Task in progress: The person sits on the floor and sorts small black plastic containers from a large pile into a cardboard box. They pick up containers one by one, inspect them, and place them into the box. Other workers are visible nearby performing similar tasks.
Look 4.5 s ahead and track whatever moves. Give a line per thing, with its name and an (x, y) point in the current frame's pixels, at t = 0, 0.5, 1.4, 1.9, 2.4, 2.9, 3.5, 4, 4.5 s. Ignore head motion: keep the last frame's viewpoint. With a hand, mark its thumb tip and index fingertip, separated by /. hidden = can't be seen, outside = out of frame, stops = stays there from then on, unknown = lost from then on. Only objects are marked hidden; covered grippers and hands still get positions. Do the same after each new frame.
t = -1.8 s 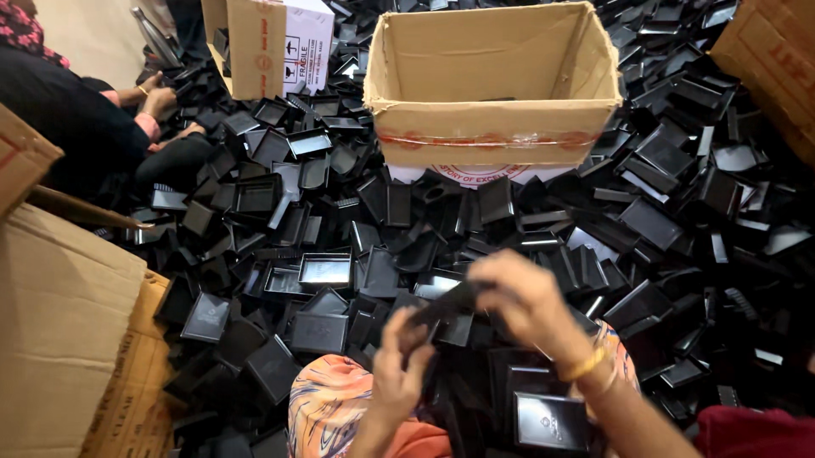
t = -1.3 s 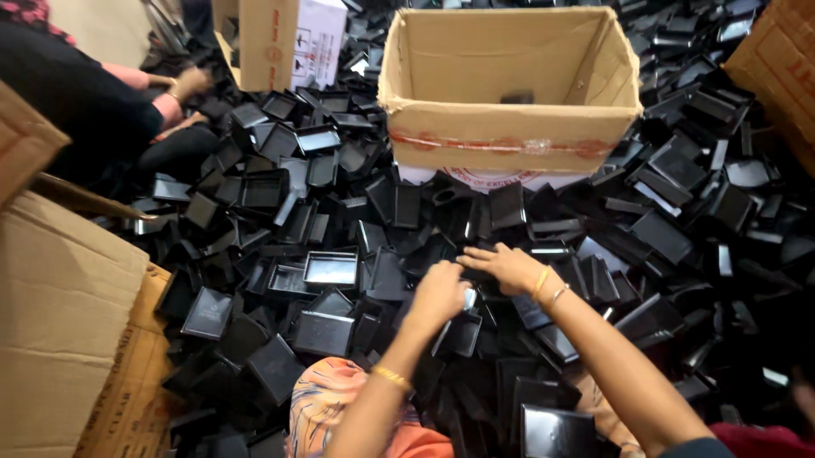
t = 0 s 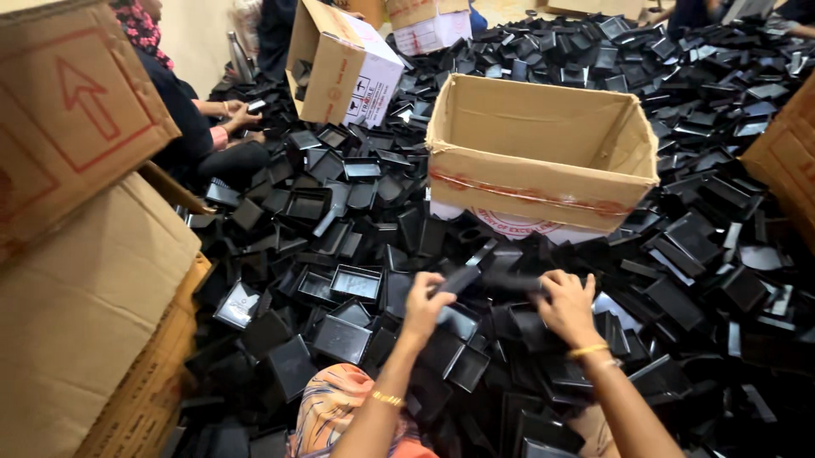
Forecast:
black plastic container: (458, 280) (508, 349) (512, 362) (489, 349) (547, 193) hidden hidden hidden hidden
black plastic container: hidden hidden hidden hidden hidden (524, 329) (525, 405) (525, 391) (527, 370)
left hand: (459, 296)/(448, 277) (507, 381)/(499, 339) (509, 410)/(500, 353) (473, 369)/(462, 348) (446, 345)/(431, 313) (508, 352)/(518, 332) (519, 405)/(521, 355) (518, 439)/(519, 382) (507, 399)/(498, 360)
right hand: (530, 300)/(535, 282) (516, 373)/(520, 321) (530, 353)/(520, 316) (508, 360)/(508, 332) (556, 229)/(572, 209) (548, 349)/(568, 337) (543, 436)/(552, 366) (538, 428)/(550, 358) (549, 377)/(545, 345)

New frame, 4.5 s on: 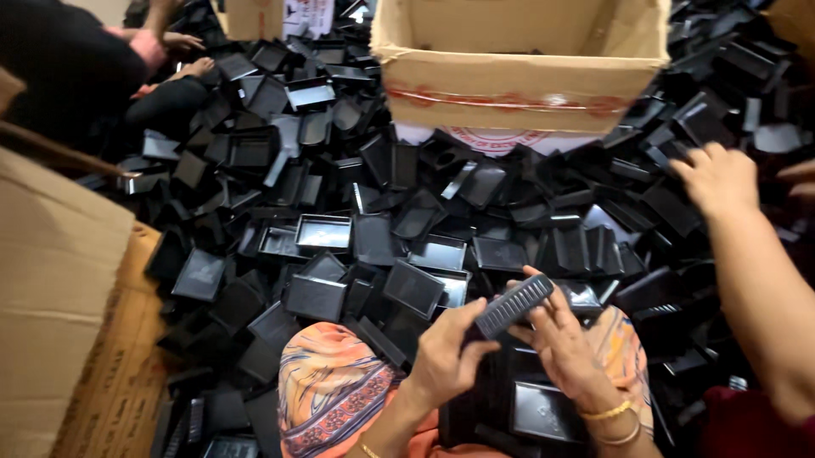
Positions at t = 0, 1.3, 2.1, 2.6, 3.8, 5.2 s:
black plastic container: hidden (318, 231) (472, 295) (494, 293) (491, 39) hidden
left hand: (492, 343)/(480, 304) (350, 250)/(309, 198) (476, 351)/(460, 282) (478, 343)/(456, 295) (359, 222)/(324, 200) (471, 346)/(454, 281)
right hand: (537, 310)/(533, 274) (451, 255)/(443, 246) (481, 322)/(510, 233) (512, 268)/(505, 243) (383, 215)/(408, 197) (507, 272)/(512, 236)

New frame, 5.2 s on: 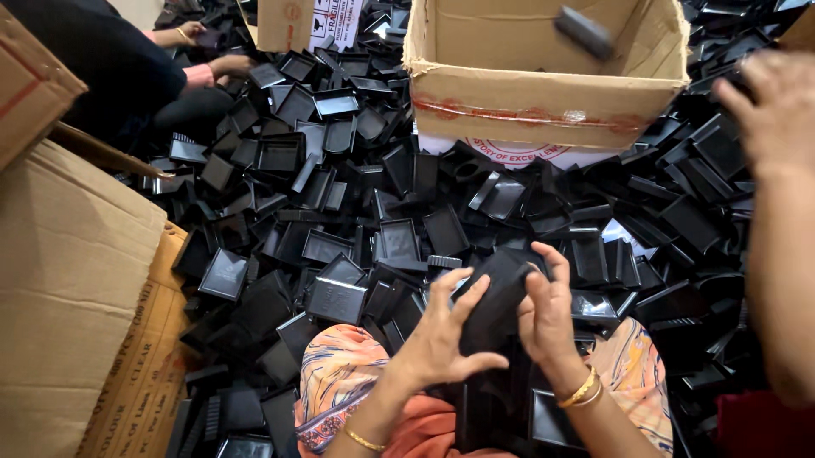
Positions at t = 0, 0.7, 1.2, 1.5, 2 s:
black plastic container: (497, 300) (565, 37) hidden hidden hidden
black plastic container: hidden hidden (372, 229) (452, 252) (465, 278)
left hand: (494, 350)/(480, 285) (418, 224)/(380, 202) (377, 232)/(352, 218) (452, 289)/(435, 253) (471, 324)/(449, 261)
right hand: (530, 280)/(533, 245) (475, 168)/(497, 151) (444, 248)/(449, 212) (476, 275)/(496, 209) (480, 304)/(498, 225)

